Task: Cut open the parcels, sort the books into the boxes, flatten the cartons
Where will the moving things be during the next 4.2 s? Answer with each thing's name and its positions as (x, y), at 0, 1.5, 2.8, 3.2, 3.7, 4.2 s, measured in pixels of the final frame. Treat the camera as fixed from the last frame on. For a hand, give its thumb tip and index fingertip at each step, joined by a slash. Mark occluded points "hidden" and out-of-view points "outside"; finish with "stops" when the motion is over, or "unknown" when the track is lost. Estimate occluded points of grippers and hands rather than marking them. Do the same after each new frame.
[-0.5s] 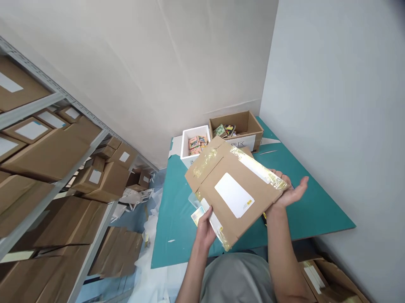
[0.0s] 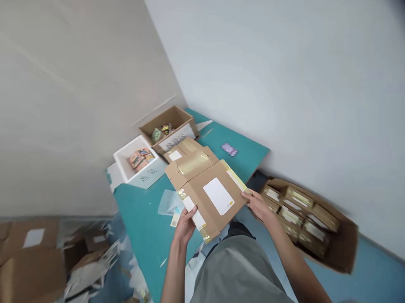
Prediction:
flattened cardboard carton with white label: (209, 192) hidden outside stops
white foam wrapping sheet: (170, 203) (170, 203) (170, 203) (170, 203) (160, 206) hidden

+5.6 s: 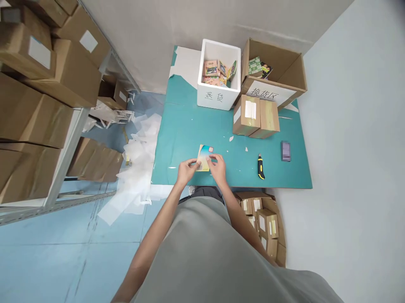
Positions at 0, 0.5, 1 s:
small colorful children's book: (204, 157) (199, 164) (197, 172)
left hand: (202, 162)/(201, 161) (192, 166)/(189, 160) (191, 169)/(194, 167)
right hand: (208, 158)/(208, 156) (205, 163)/(204, 160) (211, 165)/(207, 167)

